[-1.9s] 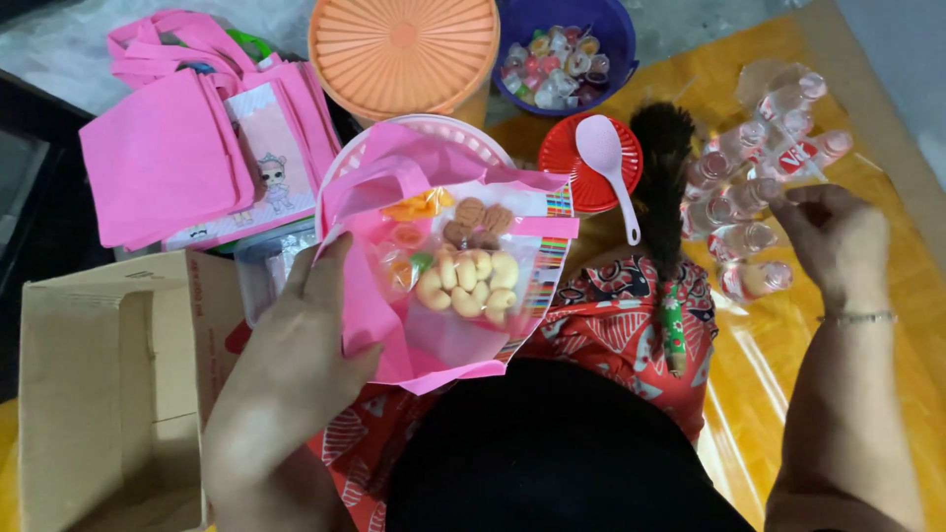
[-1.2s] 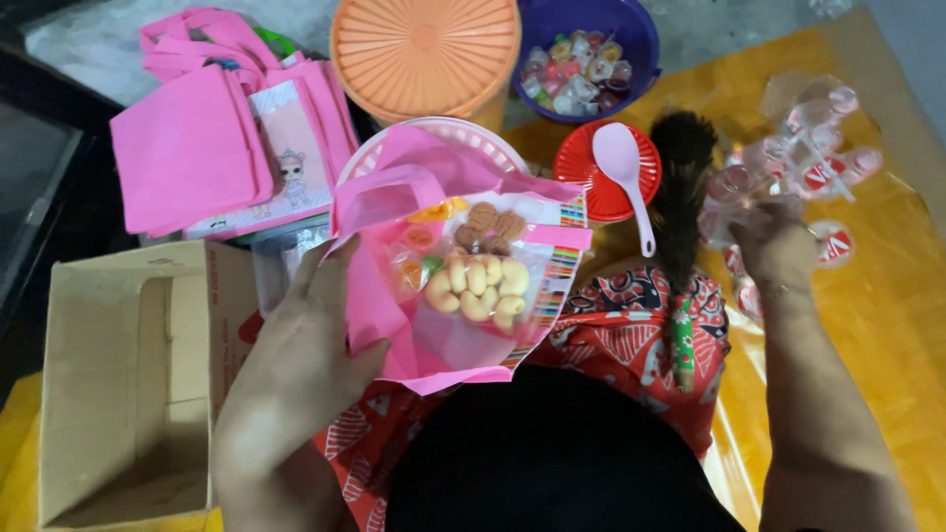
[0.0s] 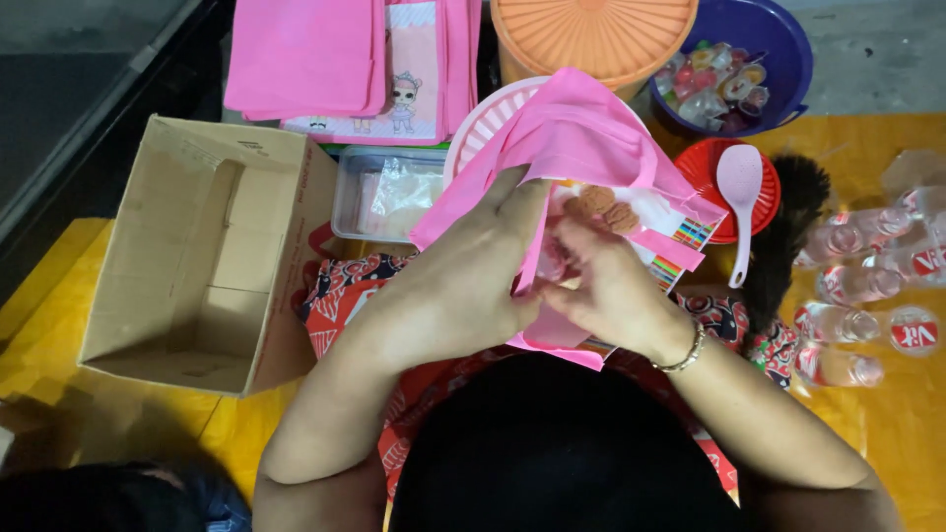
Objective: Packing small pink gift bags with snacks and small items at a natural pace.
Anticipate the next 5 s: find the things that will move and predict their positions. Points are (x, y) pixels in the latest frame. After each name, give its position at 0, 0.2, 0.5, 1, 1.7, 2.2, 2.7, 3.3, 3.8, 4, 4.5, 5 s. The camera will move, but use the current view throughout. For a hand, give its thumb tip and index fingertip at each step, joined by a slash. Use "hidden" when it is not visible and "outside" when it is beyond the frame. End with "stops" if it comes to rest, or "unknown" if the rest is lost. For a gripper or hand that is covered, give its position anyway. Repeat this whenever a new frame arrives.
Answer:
pink LOL Surprise gift bag: (573, 207) (575, 205) (579, 205) (580, 206) (595, 215) (594, 218) (599, 234) (612, 234) (603, 240) (608, 239) (614, 237) (614, 244)
clear packet of snacks: (599, 214) (600, 209) (598, 209) (598, 214) (593, 236) (589, 242) (597, 246) (599, 245) (603, 249) stops
left hand: (535, 297)/(558, 215) (534, 273)/(564, 157) (524, 276)/(550, 155) (524, 271)/(553, 147) (518, 268)/(532, 136) (517, 270)/(529, 143) (513, 268)/(535, 138) (520, 267)/(535, 132) (519, 265)/(539, 132) (521, 267)/(545, 131) (524, 269)/(543, 137) (523, 266)/(563, 146)
right hand: (536, 292)/(548, 263) (538, 282)/(526, 248) (523, 280)/(521, 271) (511, 290)/(510, 243) (652, 276)/(714, 227) (633, 290)/(642, 251) (680, 316)/(672, 284) outside/(876, 328) (775, 376)/(763, 340) (727, 377)/(713, 306) (686, 435)/(673, 417) (664, 323)/(655, 297)

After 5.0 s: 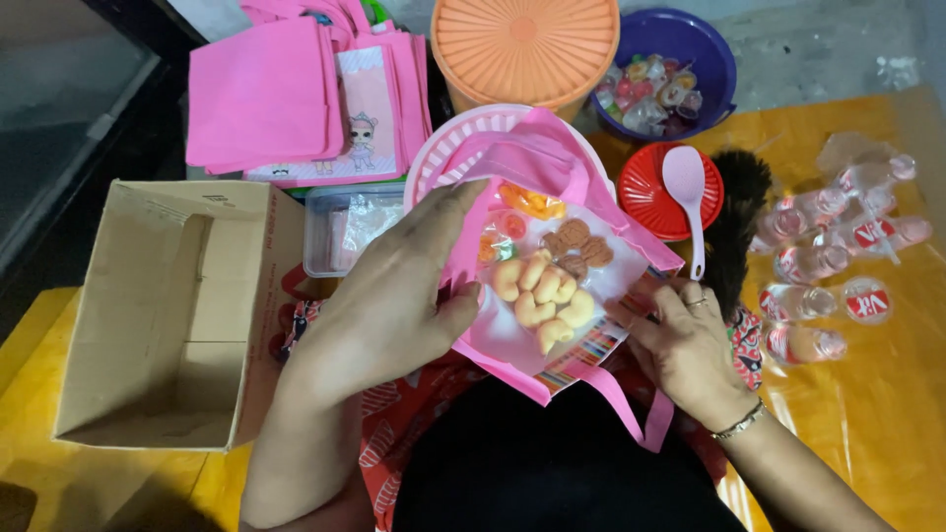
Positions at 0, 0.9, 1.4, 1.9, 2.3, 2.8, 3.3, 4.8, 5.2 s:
pink LOL Surprise gift bag: (559, 259) (543, 275) (579, 269) (595, 269) (589, 262) (600, 261) (596, 270) (610, 234) (606, 238)
clear packet of snacks: (544, 269) (535, 280) (583, 258) (626, 218) (615, 202) (589, 228) (591, 261) hidden hidden
left hand: (469, 290)/(488, 178) (479, 205)/(492, 186) (558, 230)/(549, 241) (592, 234)/(569, 244) (560, 265)/(525, 257) (535, 217)/(498, 223) (551, 254)/(538, 267) (552, 276)/(550, 288) (562, 284)/(574, 289)
right hand: (622, 325)/(610, 302) (600, 313)/(601, 312) (610, 289)/(606, 288) (616, 257)/(605, 242) (596, 254)/(593, 253) (629, 316)/(623, 305) (632, 283)/(592, 278) (610, 273)/(621, 257) (609, 266)/(626, 254)

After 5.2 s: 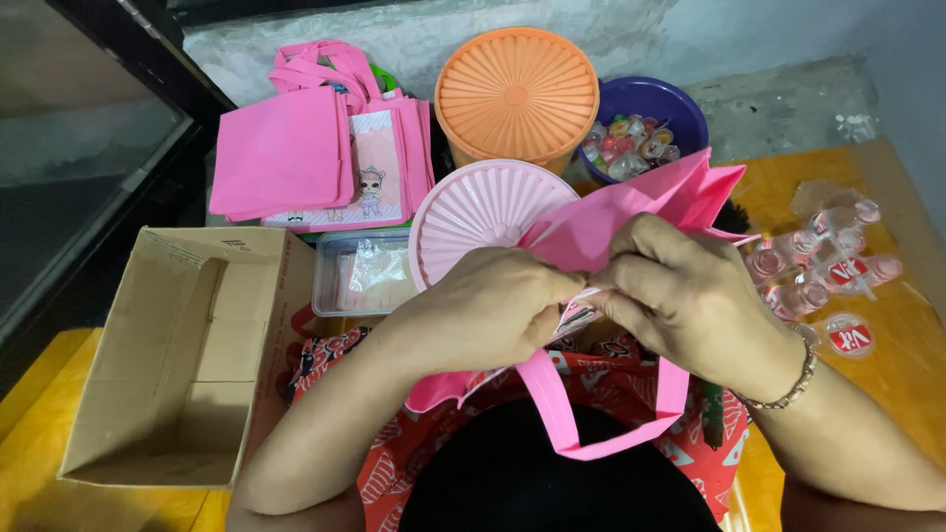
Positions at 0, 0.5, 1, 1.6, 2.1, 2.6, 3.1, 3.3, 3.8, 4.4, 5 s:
pink LOL Surprise gift bag: (584, 269) (574, 273) (559, 256) (536, 225) (521, 250) (527, 253) (523, 256) (530, 254) (520, 244) (532, 246) (527, 253)
left hand: (548, 310)/(559, 314) (525, 270)/(521, 284) (503, 236)/(493, 248) (413, 264)/(390, 239) (435, 248)/(429, 236) (459, 272)/(457, 266) (453, 282)/(471, 265) (443, 261)/(455, 253) (438, 228)/(407, 188) (424, 238)/(428, 230) (430, 253)/(429, 243)
right hand: (587, 292)/(601, 282) (576, 274)/(582, 223) (556, 218)/(557, 227) (540, 197)/(546, 199) (539, 218)/(534, 211) (556, 226)/(558, 215) (441, 218)/(476, 174) (438, 191)/(463, 188) (493, 192)/(471, 146) (627, 274)/(635, 218) (607, 255)/(612, 245)

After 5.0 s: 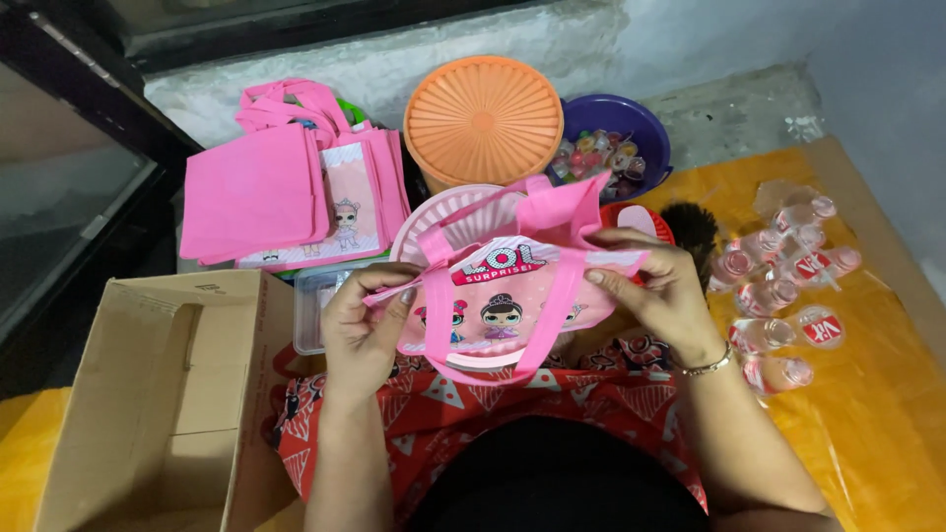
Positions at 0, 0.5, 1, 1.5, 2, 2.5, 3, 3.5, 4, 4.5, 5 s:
left hand: (410, 289)/(407, 280) (403, 307)/(404, 298) (386, 292)/(385, 284) (415, 279)/(372, 248) (425, 314)/(427, 291) (453, 342)/(443, 298) (450, 352)/(438, 315) (481, 176)/(484, 158) (569, 224)/(548, 194) (604, 238)/(578, 206) (576, 201)/(566, 196)
right hand: (584, 276)/(587, 266) (605, 305)/(617, 261) (590, 256)/(606, 245) (580, 208)/(592, 190) (586, 248)/(595, 148) (573, 306)/(562, 258) (582, 292)/(579, 254) (580, 280)/(590, 242) (578, 267)/(571, 249) (571, 225)/(585, 214) (571, 265)/(578, 225)

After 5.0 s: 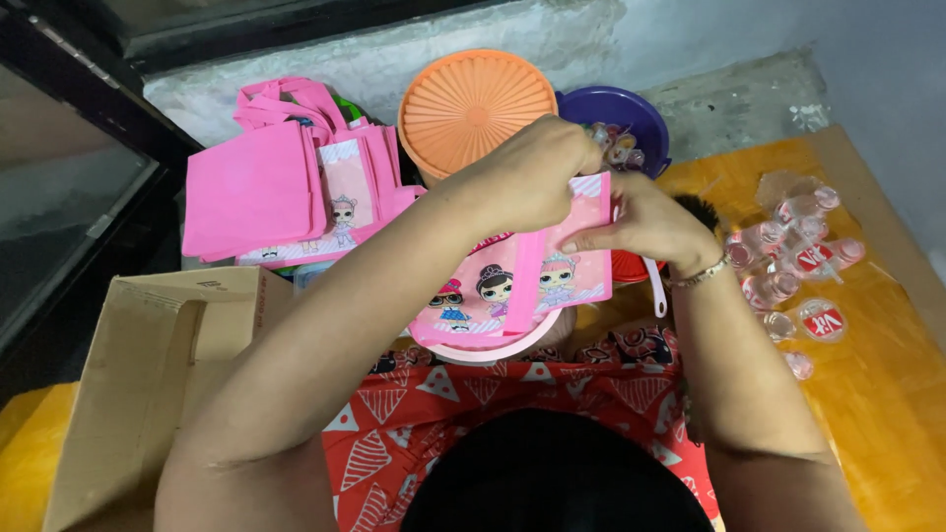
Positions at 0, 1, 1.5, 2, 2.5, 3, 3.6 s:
pink LOL Surprise gift bag: (510, 266) (503, 261) (504, 262) (508, 268) (488, 274) (478, 278) (484, 284)
left hand: (564, 192)/(553, 187) (538, 179)/(537, 177) (528, 179)/(517, 177) (558, 189)/(576, 152) (381, 272)/(379, 171) (429, 292)/(439, 240) (446, 273)/(464, 254)
right hand: (560, 256)/(567, 216) (584, 254)/(582, 203) (574, 266)/(575, 270) (556, 223)/(560, 169) (562, 223)/(543, 185) (533, 225)/(528, 203) (578, 161)/(566, 151)

